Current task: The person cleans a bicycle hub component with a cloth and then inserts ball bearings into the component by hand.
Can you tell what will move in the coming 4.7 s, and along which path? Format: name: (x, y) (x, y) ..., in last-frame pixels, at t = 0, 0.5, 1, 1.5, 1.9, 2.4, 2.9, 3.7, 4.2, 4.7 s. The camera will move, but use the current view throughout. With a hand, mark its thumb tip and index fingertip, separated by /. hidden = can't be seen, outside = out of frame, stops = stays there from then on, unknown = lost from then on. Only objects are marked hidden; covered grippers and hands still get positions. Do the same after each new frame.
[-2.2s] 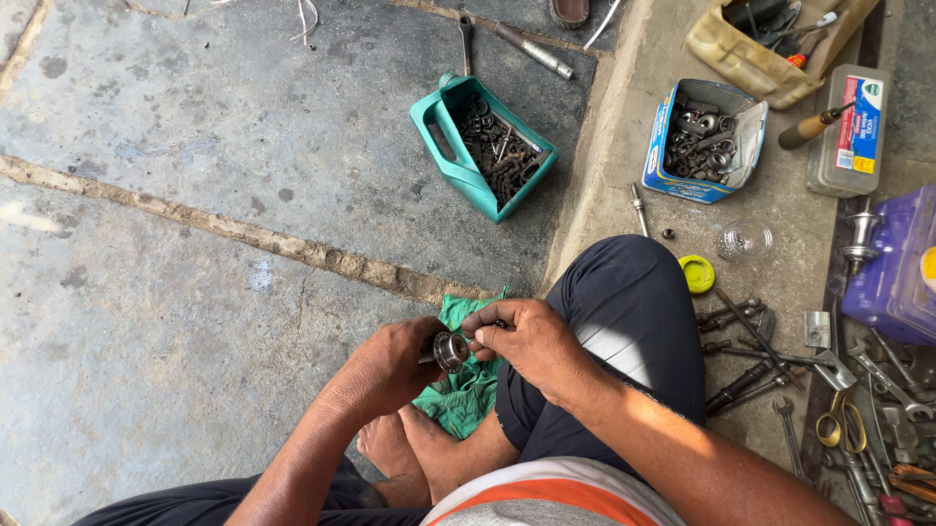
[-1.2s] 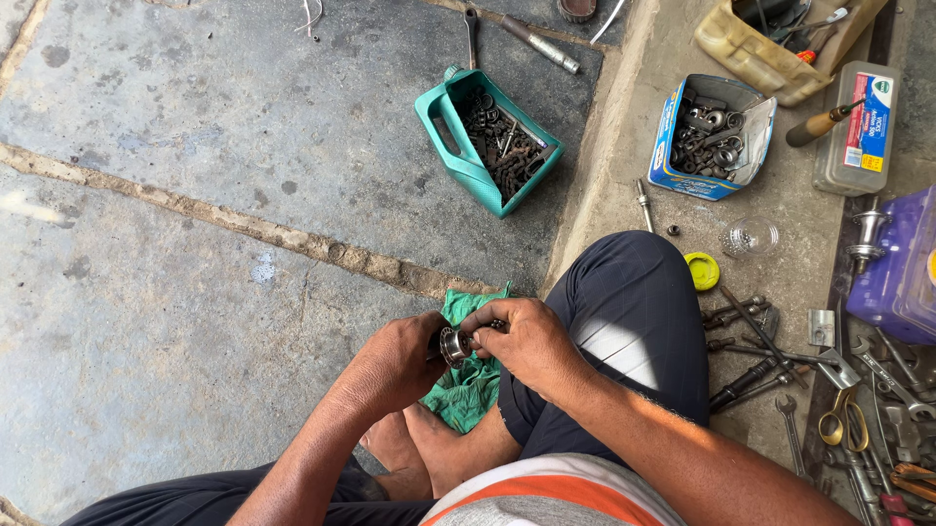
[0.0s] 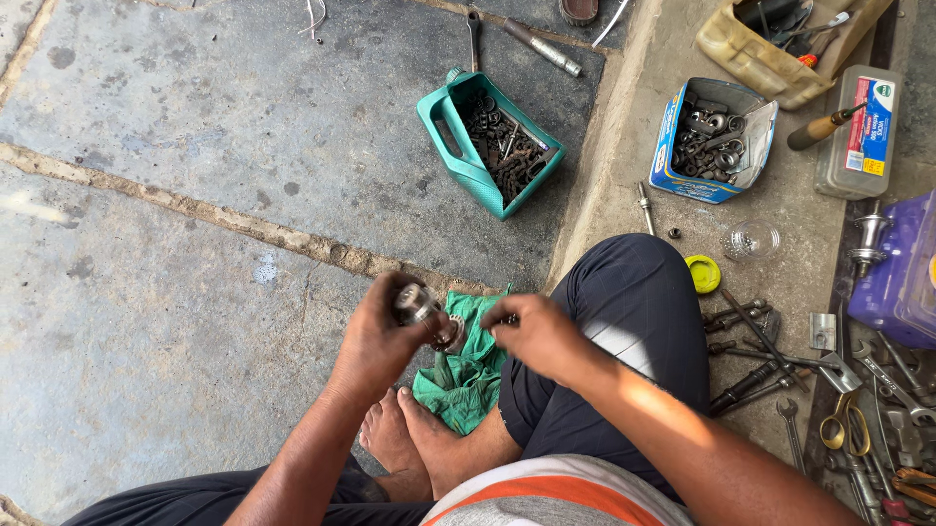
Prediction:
small dark metal cone nut: (510, 319) (476, 309) (485, 300) (482, 300) (485, 301) (479, 310) (478, 307) (494, 299) stops
left hand: (442, 318)/(419, 288) (393, 284)/(401, 296) (397, 285)/(402, 299) (404, 291)/(409, 299) (406, 292)/(419, 309) (414, 291)/(419, 297) (408, 286)/(414, 280) (411, 287)/(415, 298) (410, 293)/(420, 304) (410, 296)/(423, 312)
right hand: (497, 332)/(488, 328) (477, 307)/(463, 302) (462, 301)/(452, 296) (459, 303)/(448, 298) (460, 308)/(452, 297) (454, 319)/(453, 308) (481, 307)/(462, 300) (470, 303)/(462, 296) stops

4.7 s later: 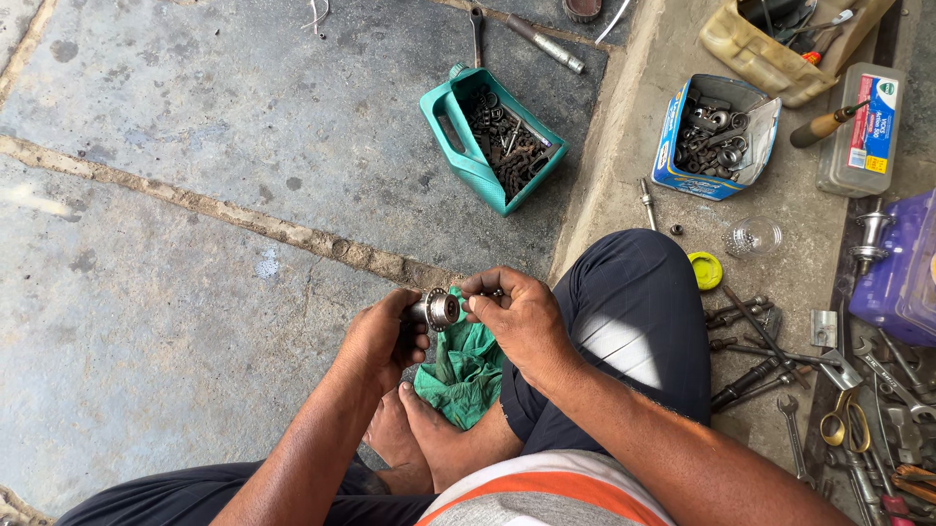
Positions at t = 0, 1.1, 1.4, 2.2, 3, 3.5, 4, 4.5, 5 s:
silver bicycle hub: (433, 310) (432, 320) (430, 326) (430, 331) (433, 330) (450, 319) (440, 314) (447, 320) (446, 321)
small dark metal cone nut: (496, 294) (483, 307) (481, 315) (479, 323) (480, 324) (495, 310) hidden hidden hidden
left hand: (411, 294)/(424, 310) (411, 296)/(427, 305) (417, 294)/(438, 310) (424, 296)/(445, 307) (425, 300)/(447, 321) (443, 313)/(463, 298) (445, 330)/(438, 303) (442, 337)/(437, 315) (437, 330)/(433, 316)
right hand: (468, 302)/(462, 291) (467, 324)/(452, 306) (458, 339)/(448, 312) (451, 344)/(447, 319) (447, 351)/(447, 313) (456, 327)/(465, 301) (492, 319)/(482, 316) (483, 311)/(470, 308) (474, 314)/(462, 309)

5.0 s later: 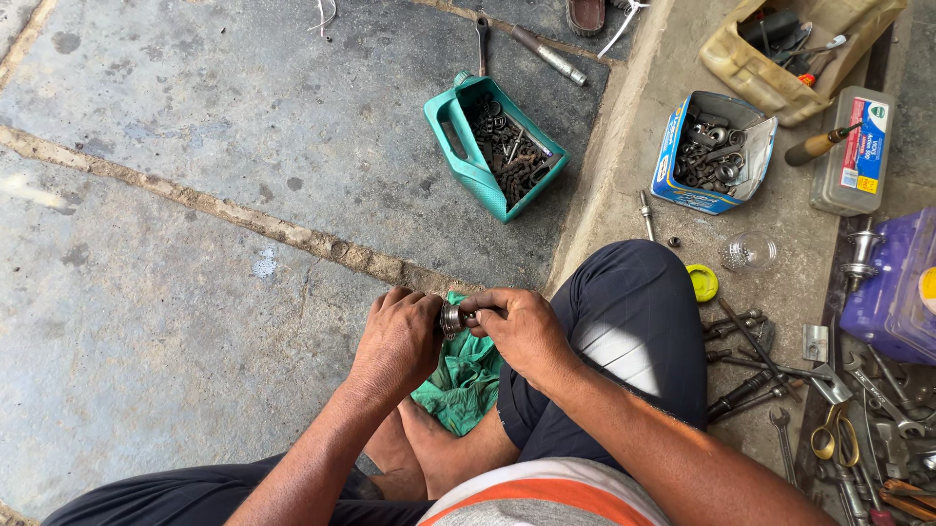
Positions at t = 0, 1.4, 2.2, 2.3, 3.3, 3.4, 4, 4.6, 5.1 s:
left hand: (439, 328)/(435, 314) (445, 344)/(442, 324) (452, 349)/(434, 315) (451, 353)/(438, 323) (445, 335)/(432, 324) (443, 336)/(432, 323) (447, 349)/(435, 333) (450, 348)/(439, 333) (445, 345)/(445, 324)
right hand: (476, 313)/(464, 308) (469, 330)/(464, 317) (498, 330)/(493, 324) (494, 326)/(489, 320) (468, 323)/(465, 312) (469, 322)/(464, 312) (476, 317)/(460, 314) (476, 319)/(463, 315) (464, 331)/(462, 318)

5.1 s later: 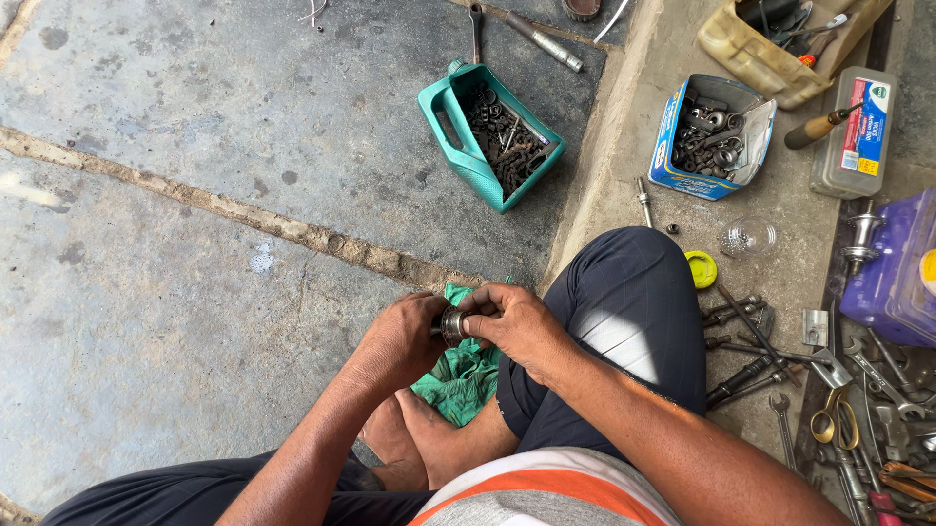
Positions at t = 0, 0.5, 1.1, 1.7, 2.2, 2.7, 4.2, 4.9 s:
silver bicycle hub: (448, 324) (450, 327) (462, 326) (418, 312) (401, 309) (383, 305) (502, 286) (462, 310)
green cloth: (459, 374) (459, 374) (459, 374) (459, 374) (459, 374) (450, 300) (419, 292) (419, 292)
clear jar of ball bearings: (746, 237) (746, 237) (746, 237) (746, 237) (746, 237) (746, 237) (696, 232) (529, 326)
left hand: (446, 339)/(445, 318) (446, 340)/(447, 320) (471, 342)/(463, 312) (432, 332)/(424, 294) (438, 350)/(435, 318) (422, 347)/(417, 317) (535, 268)/(538, 244) (471, 298)/(526, 271)
right hand: (465, 325)/(462, 312) (469, 326)/(464, 312) (520, 325)/(508, 300) (747, 387)/(757, 370) (702, 331)/(710, 312) (490, 305)/(488, 280) (667, 258)/(732, 202) (522, 388)/(570, 292)

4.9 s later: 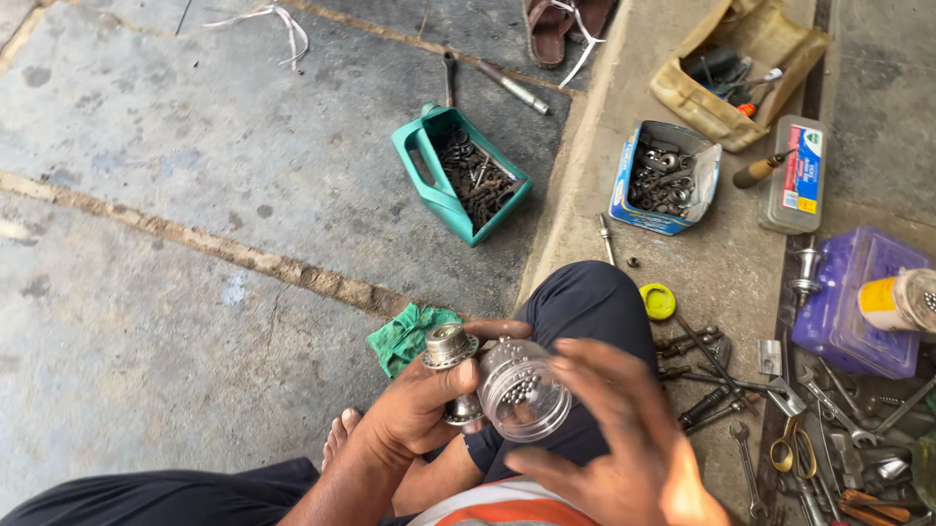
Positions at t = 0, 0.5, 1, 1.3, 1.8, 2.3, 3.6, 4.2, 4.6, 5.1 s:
clear jar of ball bearings: (522, 390) (519, 394) (523, 392) (520, 384) (520, 384) (519, 379) (521, 378) (518, 376) stops
right hand: (517, 457)/(566, 368) (527, 461)/(532, 384) (514, 451)/(530, 360) (507, 448)/(519, 367) (506, 444)/(523, 363) (507, 445)/(515, 377) (512, 426)/(526, 370) (505, 435)/(517, 364) (502, 430)/(520, 362) (495, 428)/(510, 365)

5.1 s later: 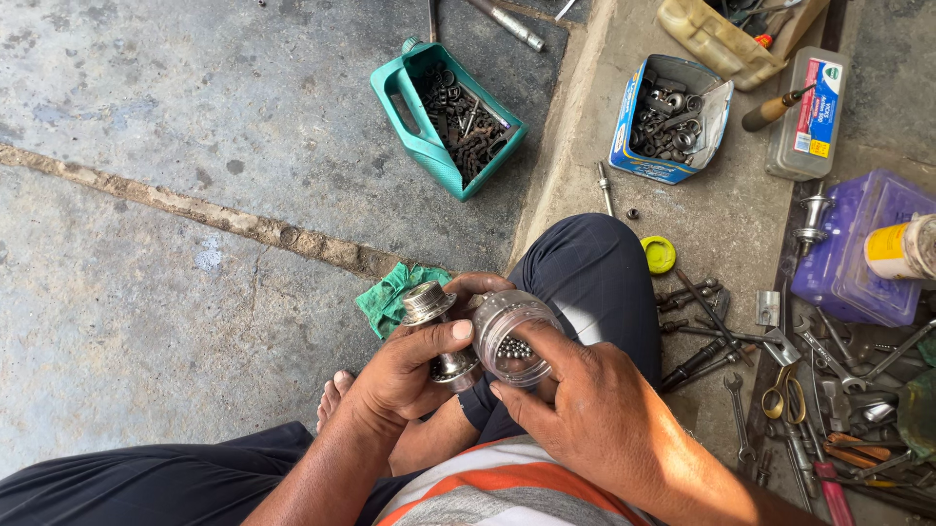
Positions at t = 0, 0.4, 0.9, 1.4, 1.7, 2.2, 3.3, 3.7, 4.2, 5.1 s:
silver bicycle hub: (442, 335) (441, 335) (442, 332) (441, 332) (445, 334) (448, 334) (480, 349) (483, 351) (479, 344) (461, 336)
clear jar of ball bearings: (516, 336) (512, 336) (515, 340) (516, 338) (519, 342) (520, 337) (537, 353) (537, 358) (538, 349) (522, 340)
left hand: (465, 327)/(500, 286) (463, 329)/(495, 288) (463, 334)/(501, 286) (465, 334)/(501, 285) (471, 337)/(505, 288) (485, 340)/(504, 291) (517, 356)/(528, 319) (519, 359)/(528, 324) (515, 352)/(523, 313) (485, 315)/(510, 301)
right hand: (495, 393)/(510, 328) (499, 393)/(505, 342) (508, 402)/(507, 344) (515, 398)/(511, 362) (522, 403)/(517, 364) (526, 368)/(518, 362) (547, 375)/(543, 393) (549, 375)/(541, 383) (552, 373)/(543, 390) (592, 355)/(578, 330)

